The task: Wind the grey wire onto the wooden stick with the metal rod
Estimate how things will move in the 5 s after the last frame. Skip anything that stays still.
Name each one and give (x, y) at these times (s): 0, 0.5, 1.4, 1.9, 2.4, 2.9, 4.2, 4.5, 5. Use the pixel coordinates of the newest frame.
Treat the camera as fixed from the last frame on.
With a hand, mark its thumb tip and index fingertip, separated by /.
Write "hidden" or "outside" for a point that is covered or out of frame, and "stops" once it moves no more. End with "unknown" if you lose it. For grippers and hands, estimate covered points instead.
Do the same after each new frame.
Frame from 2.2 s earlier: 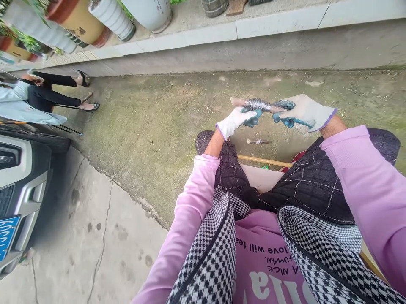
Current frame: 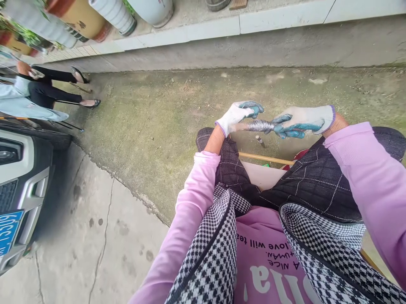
large wooden stick wound with grey wire: (263, 127) (268, 97) (273, 89) stops
small wooden spool of grey wire: (261, 141) (257, 139) (248, 141) (254, 132) (243, 136) (255, 133) (249, 132) stops
left hand: (263, 114)/(258, 111) (264, 114)/(260, 113) (258, 114)/(261, 113) (256, 112)/(255, 112) (254, 110)/(257, 108) (257, 107)/(256, 104) (254, 100)/(254, 100) (253, 102)/(252, 101) (253, 103)/(253, 103)
right hand: (267, 137)/(276, 134) (266, 113)/(273, 110) (270, 105)/(274, 104) (272, 106)/(273, 104) (273, 103)/(274, 101) (274, 104)/(274, 101) (269, 104)/(275, 103) (269, 105)/(276, 104) (273, 104)/(274, 103)

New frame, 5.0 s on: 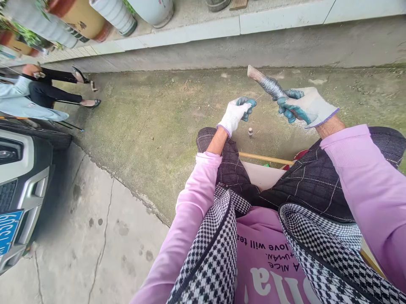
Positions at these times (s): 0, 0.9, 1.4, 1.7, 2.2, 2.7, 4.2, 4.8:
left hand: (254, 103)/(253, 104) (250, 106)/(252, 107) (256, 106)/(254, 108) (255, 105)/(255, 106) (254, 109)/(255, 110) (253, 110)/(254, 112) (256, 110)/(258, 111) (257, 114)/(260, 115)

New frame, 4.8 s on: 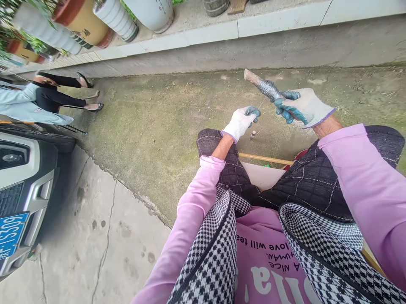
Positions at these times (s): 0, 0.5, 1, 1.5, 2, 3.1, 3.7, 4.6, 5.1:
large wooden stick wound with grey wire: (270, 90) (268, 93) (269, 92) (269, 92) (269, 92) (268, 92) (269, 93) (280, 60) (302, 45)
small wooden spool of grey wire: (252, 135) (252, 135) (252, 137) (250, 137) (251, 138) (252, 138) (251, 136) (257, 121) hidden
left hand: (256, 115)/(259, 116) (260, 117)/(262, 118) (260, 115)/(258, 119) (258, 114)/(259, 116) (258, 115)/(260, 116) (258, 115)/(257, 120) (258, 116)/(257, 120) (267, 89)/(270, 89) (288, 77)/(286, 77)
right hand: (270, 106)/(274, 105) (271, 107)/(273, 105) (267, 109)/(274, 105) (268, 108)/(272, 106) (267, 108)/(273, 106) (269, 108)/(272, 106) (272, 107)/(272, 106) (267, 85)/(281, 74) (290, 56)/(304, 65)

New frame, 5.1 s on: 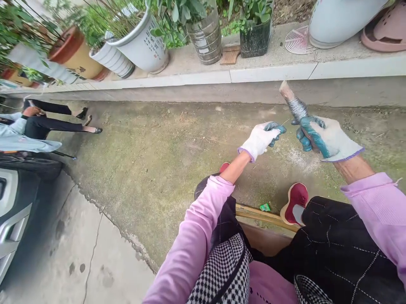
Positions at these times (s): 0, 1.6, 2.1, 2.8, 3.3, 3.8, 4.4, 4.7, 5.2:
large wooden stick wound with grey wire: (298, 111) (282, 108) (283, 109) (278, 108) (275, 109) (274, 111) (275, 109) (272, 120) (269, 131)
left hand: (285, 131)/(284, 133) (275, 127)/(273, 127) (273, 129)/(273, 129) (269, 130)/(271, 130) (267, 131)/(270, 131) (267, 131)/(267, 130) (266, 129)/(260, 135) (266, 134)/(262, 139) (264, 141)/(260, 145)
right hand: (287, 120)/(301, 127) (271, 117)/(283, 122) (273, 118)/(284, 124) (268, 114)/(282, 122) (265, 117)/(279, 122) (265, 120)/(277, 123) (263, 121)/(277, 122) (272, 133)/(276, 129) (272, 139)/(272, 139)

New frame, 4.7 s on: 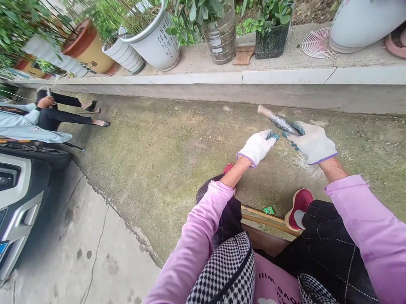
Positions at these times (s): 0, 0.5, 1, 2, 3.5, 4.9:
large wooden stick wound with grey wire: (283, 124) (278, 134) (281, 134) (285, 162) (282, 156) (285, 130)
left hand: (276, 138)/(272, 143) (273, 145)/(270, 148) (270, 141)/(266, 146) (269, 151)/(269, 152) (263, 147)/(262, 150) (265, 142)/(267, 144)
right hand: (282, 137)/(286, 133) (281, 142)/(281, 142) (284, 146)/(285, 143) (296, 168)/(297, 168) (291, 162)/(293, 162) (294, 139)/(296, 138)

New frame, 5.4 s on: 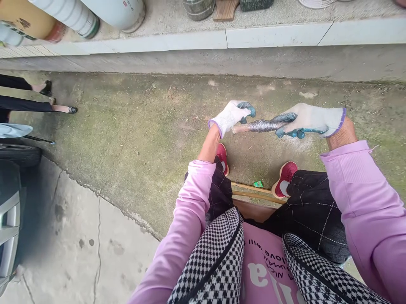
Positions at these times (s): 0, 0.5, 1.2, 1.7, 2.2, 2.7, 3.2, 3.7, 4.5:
large wooden stick wound with grey wire: (263, 126) (267, 99) (265, 121) (262, 122) (277, 86) (266, 120) (260, 126) (281, 80) (265, 133)
small wooden spool of grey wire: (247, 133) (248, 131) (250, 132) (252, 132) (251, 129) (251, 130) (251, 131) (251, 132) (236, 125)
left hand: (251, 114)/(252, 114) (260, 113)/(261, 112) (251, 119)/(251, 120) (260, 115)/(254, 113) (270, 121)/(264, 122) (257, 121)/(250, 121) (255, 116)/(253, 117) (264, 117)/(258, 118) (248, 95)/(257, 102)
right hand: (270, 139)/(267, 133) (271, 119)/(275, 115) (277, 127)/(279, 129) (270, 139)/(275, 131) (270, 110)/(282, 104) (279, 130)/(281, 128) (270, 140)/(273, 132) (274, 108)/(282, 100) (278, 139)/(281, 138)

